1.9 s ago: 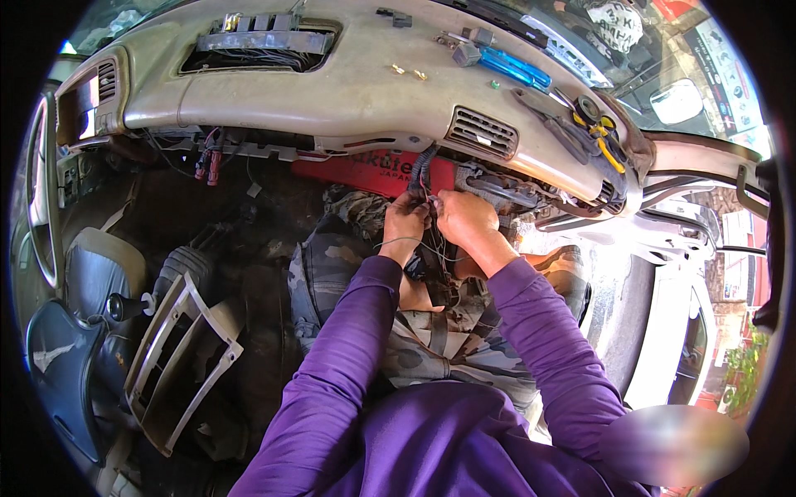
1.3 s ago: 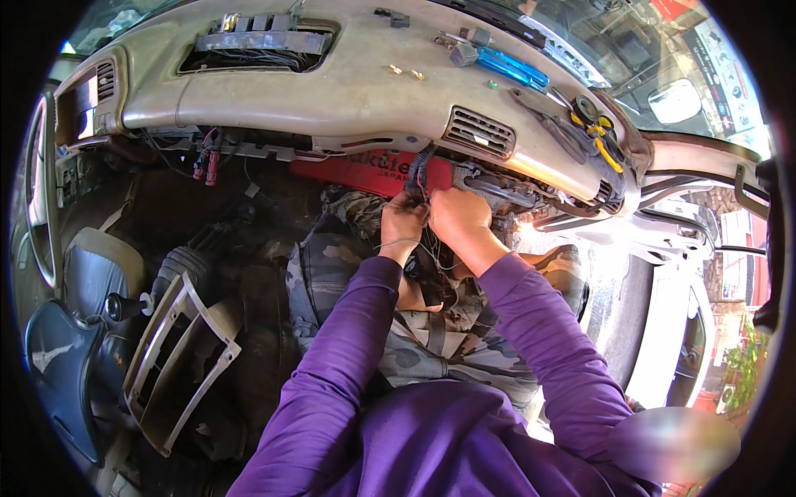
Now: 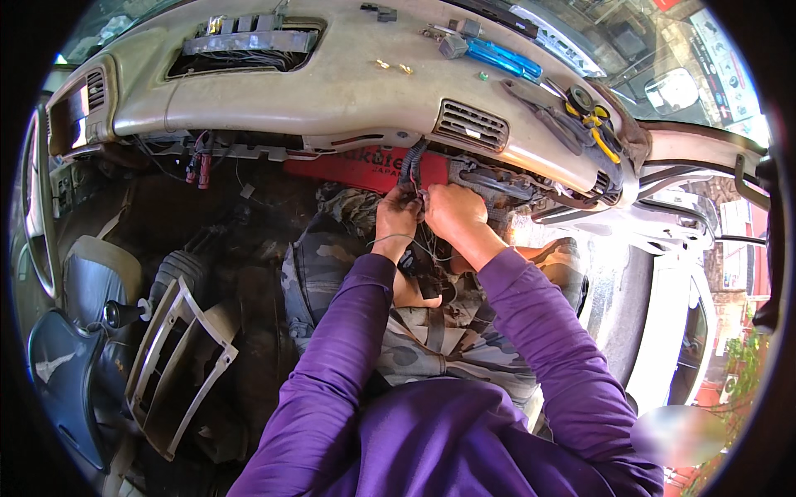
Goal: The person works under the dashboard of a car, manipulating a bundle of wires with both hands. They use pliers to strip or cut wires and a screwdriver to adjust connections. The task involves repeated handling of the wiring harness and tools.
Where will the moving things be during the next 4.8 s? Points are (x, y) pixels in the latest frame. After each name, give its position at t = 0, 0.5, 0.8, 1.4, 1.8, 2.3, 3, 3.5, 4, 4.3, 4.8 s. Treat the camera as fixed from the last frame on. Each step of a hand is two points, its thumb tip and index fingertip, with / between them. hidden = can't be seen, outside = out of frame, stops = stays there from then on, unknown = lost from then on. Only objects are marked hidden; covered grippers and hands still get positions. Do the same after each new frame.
test light probe with green lead: hidden hidden hidden hidden (507, 176) (465, 202) (399, 25) (387, 20) (375, 16) stops
left hand: (419, 200)/(419, 188) (415, 199)/(416, 183) (418, 200)/(417, 185) (419, 202)/(420, 186) (416, 200)/(421, 184) (412, 201)/(409, 190) (425, 206)/(419, 206) (416, 201)/(406, 201) (406, 192)/(404, 194) (391, 190)/(390, 194) (400, 193)/(401, 194)
right hand: (432, 202)/(438, 205) (428, 202)/(433, 201) (433, 206)/(438, 207) (431, 200)/(436, 199) (432, 201)/(434, 196) (474, 210)/(473, 202) outside (329, 4)/(329, 1) (457, 218)/(454, 219) (418, 253)/(417, 251) (417, 199)/(417, 191)

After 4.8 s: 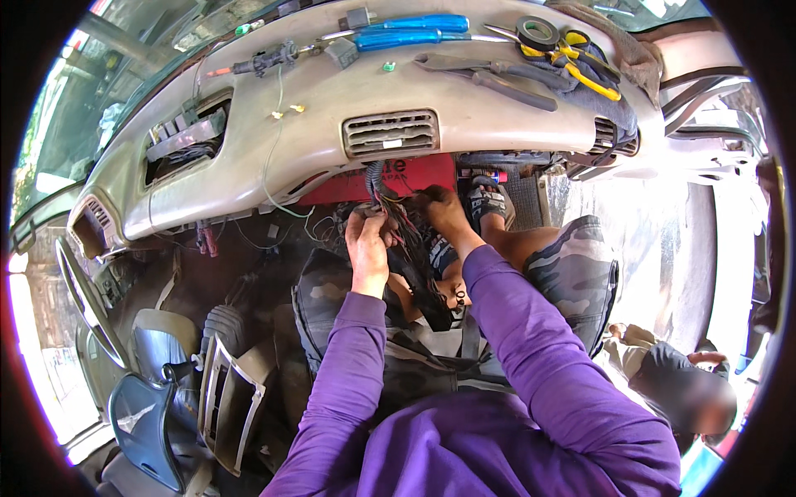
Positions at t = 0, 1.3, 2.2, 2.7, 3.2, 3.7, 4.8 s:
grey-handled pliers: (488, 77) (488, 77) (476, 70) (539, 154) (453, 202) (447, 208) (451, 216)
thin blue wire: hidden (497, 249) (427, 235) (433, 244) (414, 203) (414, 201) (422, 203)
left hand: (383, 210)/(386, 210) (427, 208)/(425, 215) (412, 203)/(422, 207) (414, 205)/(424, 213) (420, 213)/(420, 222) (417, 214)/(420, 218) (419, 217)/(416, 214)
right hand: (419, 200)/(419, 191) (661, 285)/(661, 277) (509, 90)/(515, 62) (520, 177)/(534, 159) (468, 220)/(480, 204) (463, 226)/(474, 208) (465, 238)/(477, 225)

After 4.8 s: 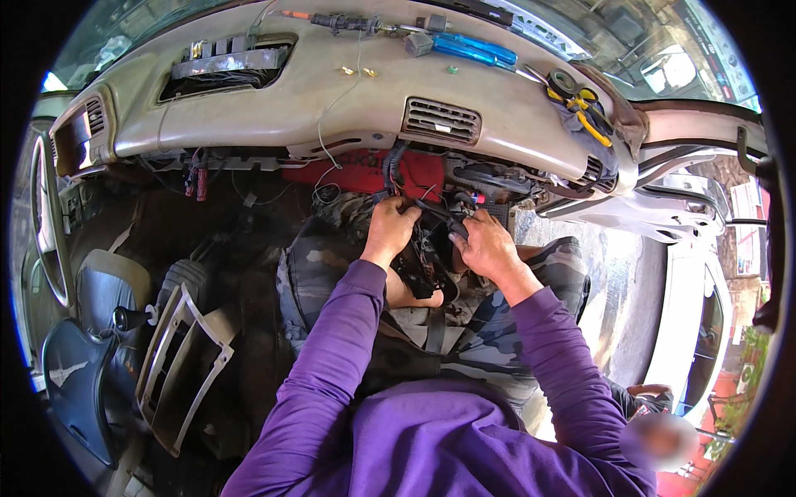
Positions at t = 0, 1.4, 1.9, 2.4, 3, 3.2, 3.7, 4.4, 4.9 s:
grey-handled pliers: (445, 216) (443, 218) (441, 219) (473, 234) (528, 107) (535, 112) stops
thin blue wire: (422, 199) (421, 193) (423, 190) (431, 235) (425, 239) (426, 232) (437, 211) (432, 206) (428, 217)
left hand: (417, 210)/(413, 208) (429, 200)/(405, 214) (429, 197)/(403, 213) (421, 200)/(412, 202) (408, 205)/(413, 216) (411, 206)/(416, 218) (427, 210)/(424, 212) (422, 206)/(420, 213) (401, 200)/(400, 195)
right hand: (456, 237)/(467, 229) (447, 234)/(458, 231) (438, 233)/(449, 231) (477, 252)/(483, 246) (532, 133)/(540, 116) (446, 207)/(435, 189) (441, 198)/(451, 214) (442, 192)/(435, 207) (426, 201)/(421, 205)

